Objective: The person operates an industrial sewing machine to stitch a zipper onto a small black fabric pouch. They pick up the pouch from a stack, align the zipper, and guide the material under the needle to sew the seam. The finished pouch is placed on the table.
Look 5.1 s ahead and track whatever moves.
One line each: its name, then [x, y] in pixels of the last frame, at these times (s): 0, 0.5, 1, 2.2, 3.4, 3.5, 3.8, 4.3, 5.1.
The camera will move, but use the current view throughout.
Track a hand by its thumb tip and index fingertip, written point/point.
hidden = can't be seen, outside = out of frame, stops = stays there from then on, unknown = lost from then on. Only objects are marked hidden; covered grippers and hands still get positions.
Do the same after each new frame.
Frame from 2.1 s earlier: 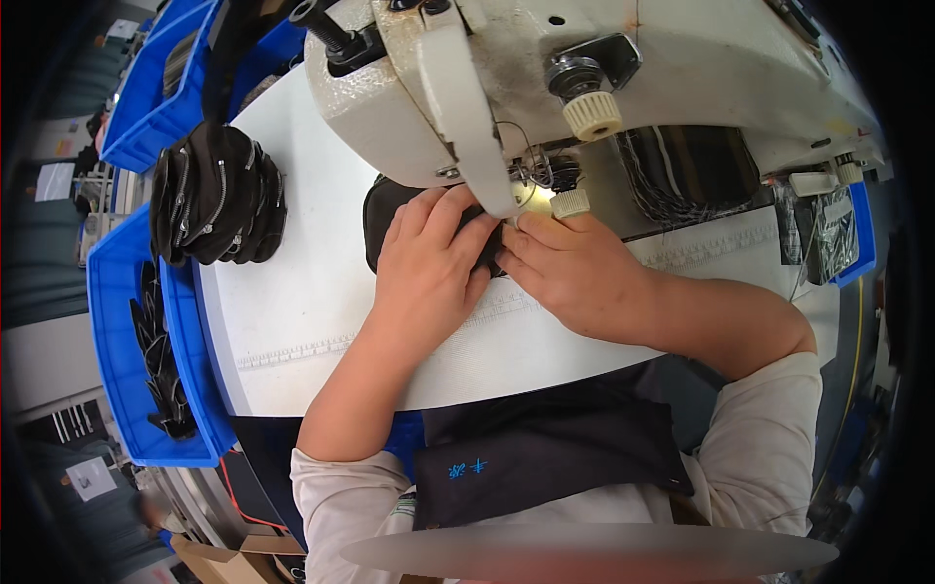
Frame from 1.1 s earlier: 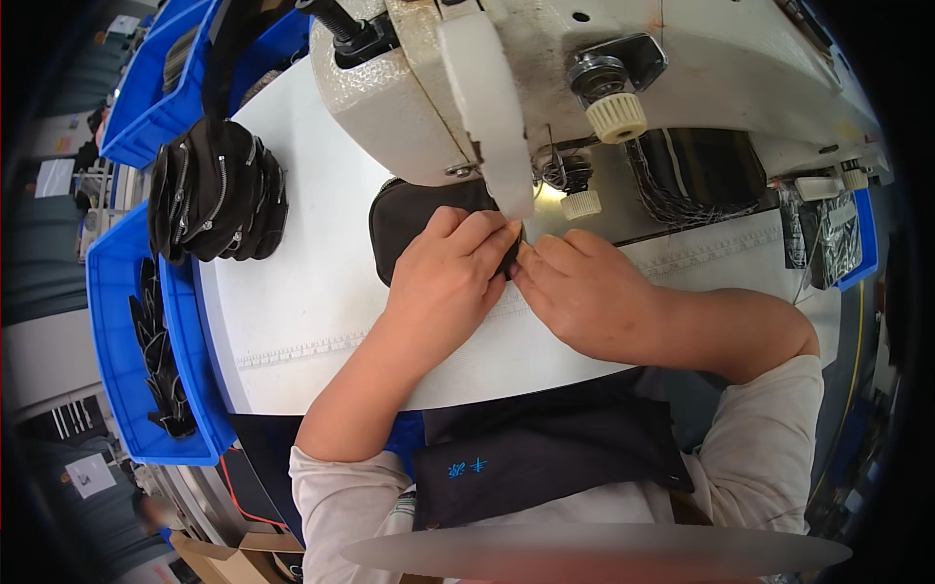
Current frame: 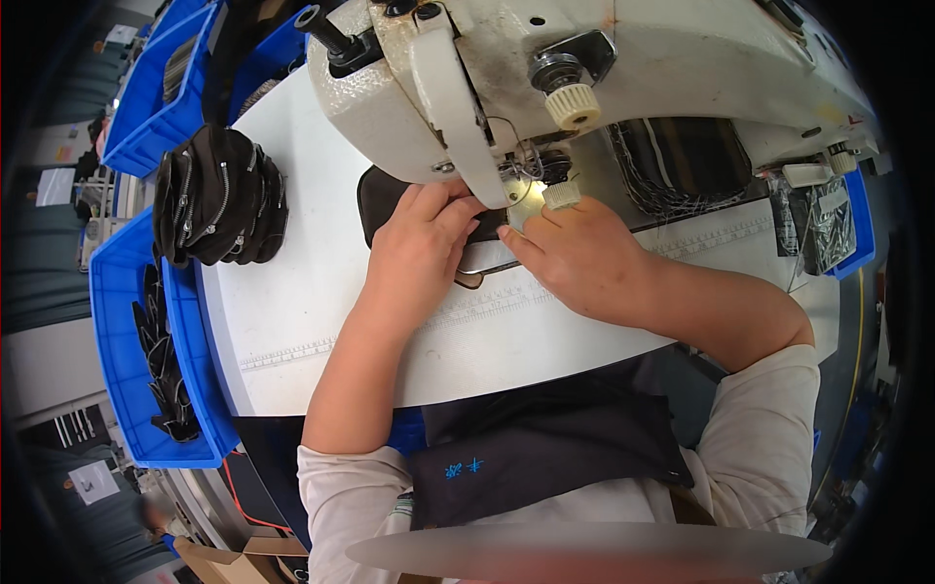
small black zippered fabric pouch: [427, 209] [426, 209] [420, 204] [423, 184] [422, 188] [423, 189] [423, 193] [424, 204] [415, 199]
left hand: [469, 226]/[487, 202] [469, 228]/[490, 205] [472, 211]/[483, 187] [485, 193]/[480, 176] [474, 197]/[476, 173] [475, 196]/[476, 172] [466, 197]/[473, 184] [463, 209]/[467, 193] [467, 196]/[474, 180]
right hand: [530, 255]/[522, 240] [534, 256]/[519, 238] [536, 238]/[512, 216] [512, 192]/[517, 188] [505, 191]/[507, 192] [506, 191]/[506, 192] [523, 235]/[508, 213] [527, 249]/[500, 223] [522, 239]/[508, 218]

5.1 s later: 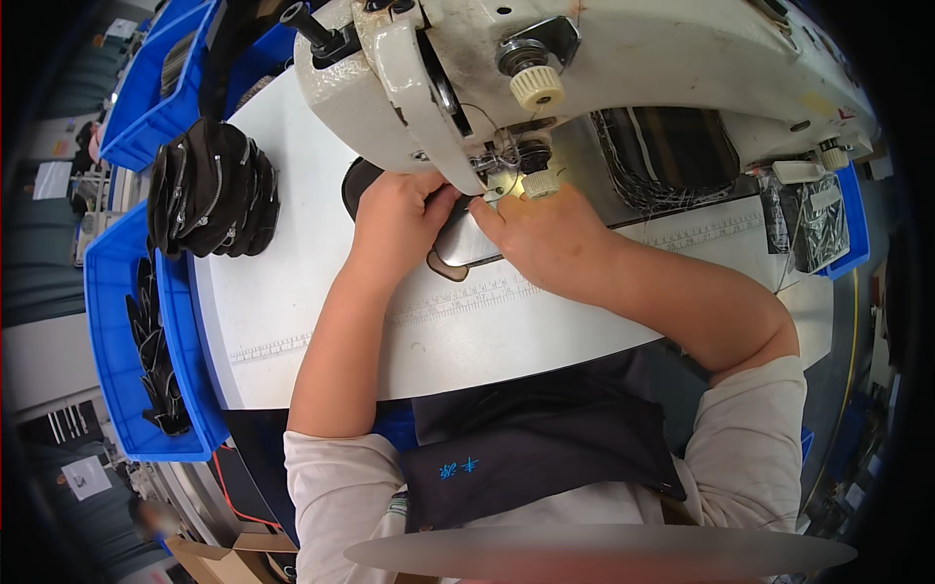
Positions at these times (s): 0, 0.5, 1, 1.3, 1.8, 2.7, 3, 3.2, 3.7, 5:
small black zippered fabric pouch: [403, 193] [405, 189] [401, 193] [407, 205] [410, 211] [414, 206] [413, 207] [415, 211] [418, 219] [423, 219]
left hand: [455, 190]/[463, 175] [459, 188]/[460, 175] [457, 190]/[453, 175] [459, 230]/[459, 188] [458, 221]/[476, 193] [462, 226]/[473, 203] [458, 221]/[468, 199] [457, 211]/[479, 184] [460, 213]/[477, 188] [433, 242]/[454, 200]
right hand: [509, 234]/[496, 212] [511, 233]/[490, 210] [508, 231]/[479, 203] [509, 229]/[500, 214] [509, 240]/[500, 225] [513, 243]/[491, 208] [507, 245]/[497, 216] [504, 243]/[499, 219] [515, 244]/[504, 219] [494, 283]/[475, 259]

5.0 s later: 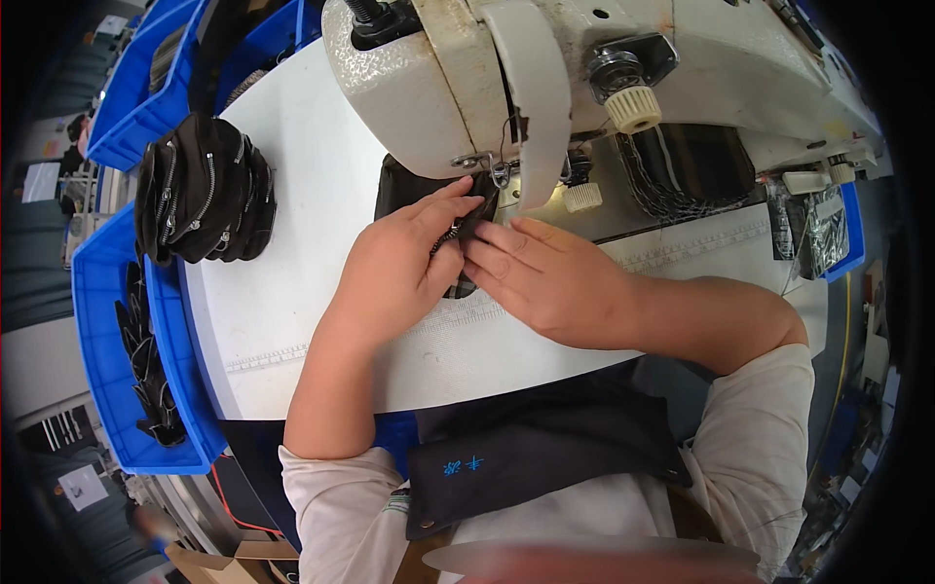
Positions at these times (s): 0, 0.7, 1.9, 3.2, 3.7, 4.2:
small black zippered fabric pouch: [435, 222] [441, 230] [441, 220] [436, 203] [437, 209] [441, 212]
left hand: [447, 246]/[469, 201] [470, 249]/[493, 215] [478, 237]/[496, 190] [484, 217]/[491, 186] [440, 219]/[461, 210] [454, 248]/[462, 222]
right hand: [510, 288]/[490, 264] [517, 295]/[505, 278] [530, 276]/[526, 264] [535, 264]/[525, 241] [537, 264]/[527, 241] [531, 280]/[513, 249]

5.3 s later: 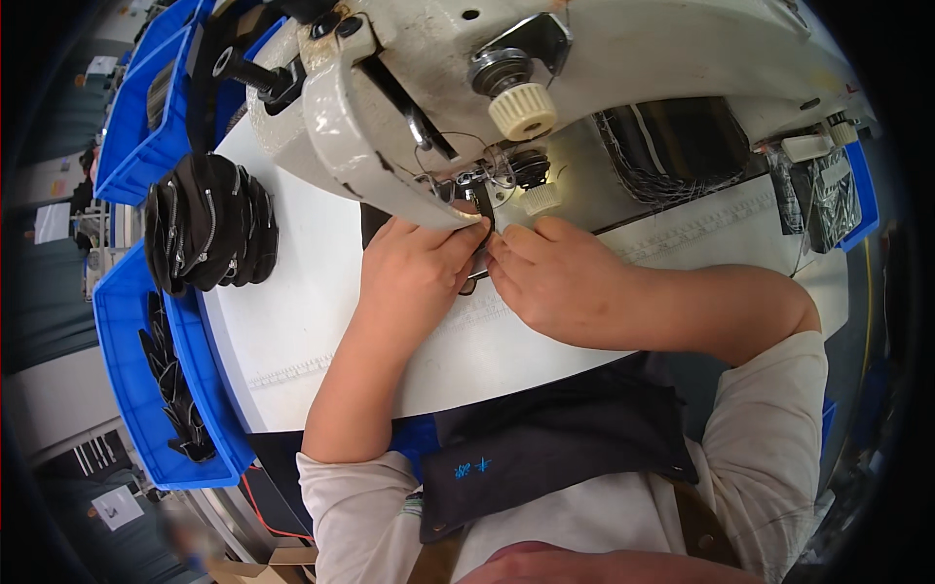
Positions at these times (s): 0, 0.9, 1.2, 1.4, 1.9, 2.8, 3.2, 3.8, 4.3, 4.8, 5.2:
small black zippered fabric pouch: [425, 222] [416, 204] [413, 204] [410, 206] [408, 203] [403, 208] [401, 213] [401, 220] [401, 218] [409, 227] [409, 225]
left hand: [462, 253]/[483, 223] [465, 229]/[480, 195] [464, 227]/[478, 197] [463, 226]/[480, 203] [456, 227]/[477, 203] [458, 223]/[476, 200] [444, 226]/[463, 205] [463, 223]/[478, 194] [457, 233]/[473, 203] [461, 233]/[476, 206] [464, 224]/[476, 199]
right hand: [528, 286]/[516, 268] [524, 262]/[515, 247] [512, 268]/[492, 247] [514, 268]/[497, 248] [513, 269]/[498, 251] [511, 265]/[498, 245] [511, 264]/[492, 244] [522, 256]/[508, 243] [514, 265]/[503, 248] [528, 260]/[513, 243] [525, 254]/[518, 241]

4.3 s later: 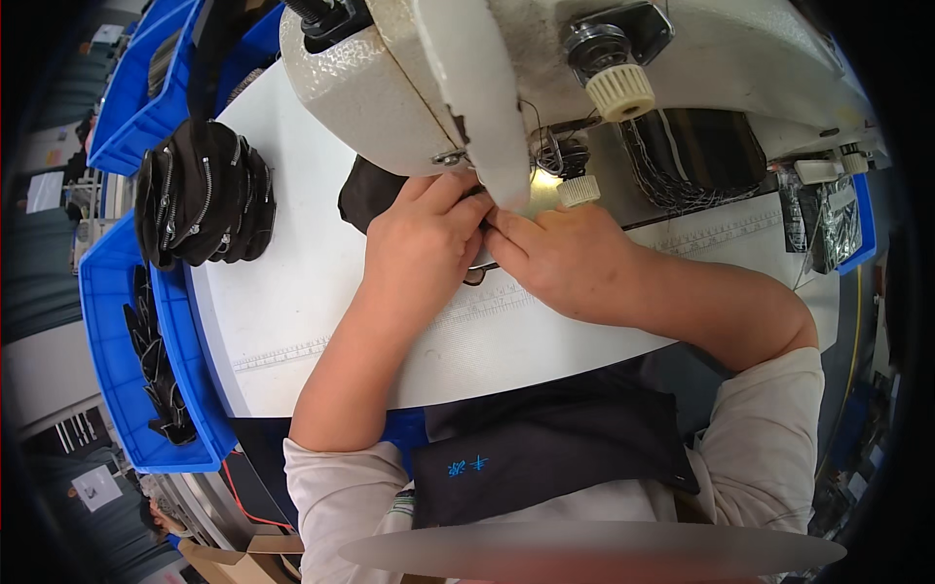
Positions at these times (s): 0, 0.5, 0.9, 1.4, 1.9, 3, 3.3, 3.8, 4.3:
small black zippered fabric pouch: [411, 200] [417, 210] [418, 207] [413, 220] [428, 227] [437, 224] stops
left hand: [467, 220]/[487, 191] [471, 220]/[489, 194] [476, 212]/[490, 187] [463, 207]/[479, 184] [446, 259]/[465, 218] [476, 229]/[484, 216] [485, 255]/[497, 234] stops
right hand: [523, 258]/[514, 239] [537, 253]/[523, 235] [535, 247]/[529, 233] [512, 286]/[490, 269] [518, 289]/[508, 274] [535, 301]/[516, 276] [543, 309]/[526, 277] stops

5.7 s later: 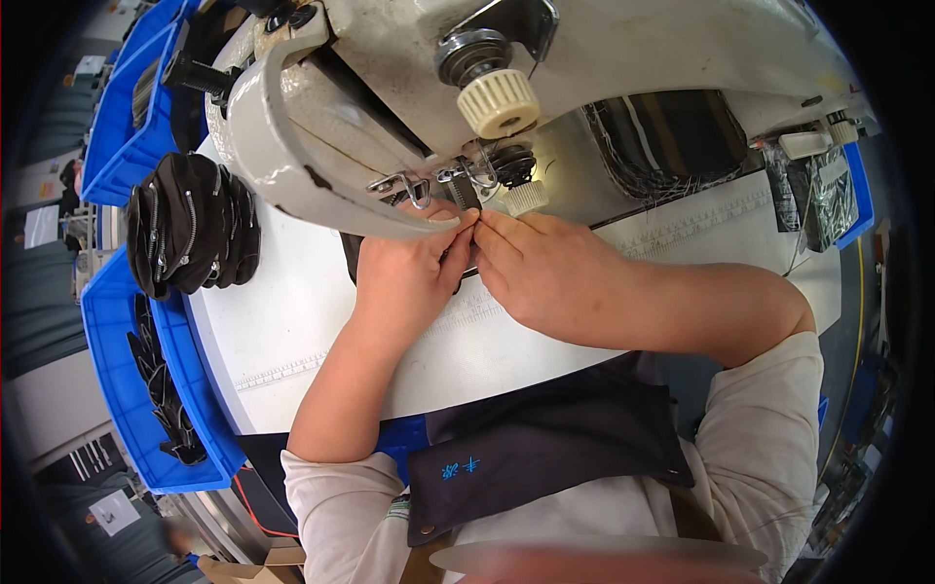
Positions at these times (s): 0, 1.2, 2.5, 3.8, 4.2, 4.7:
small black zippered fabric pouch: [411, 235] [399, 231] [397, 227] [395, 225] [394, 225] [391, 218]
left hand: [465, 237]/[468, 218] [465, 226]/[466, 211] [464, 224]/[463, 204] [460, 213]/[460, 196] [459, 208]/[457, 191] [445, 204]/[438, 198]
right hand: [511, 272]/[506, 249] [516, 275]/[504, 254] [513, 269]/[501, 249] [515, 255]/[505, 239] [513, 247]/[507, 236] [524, 251]/[492, 222]

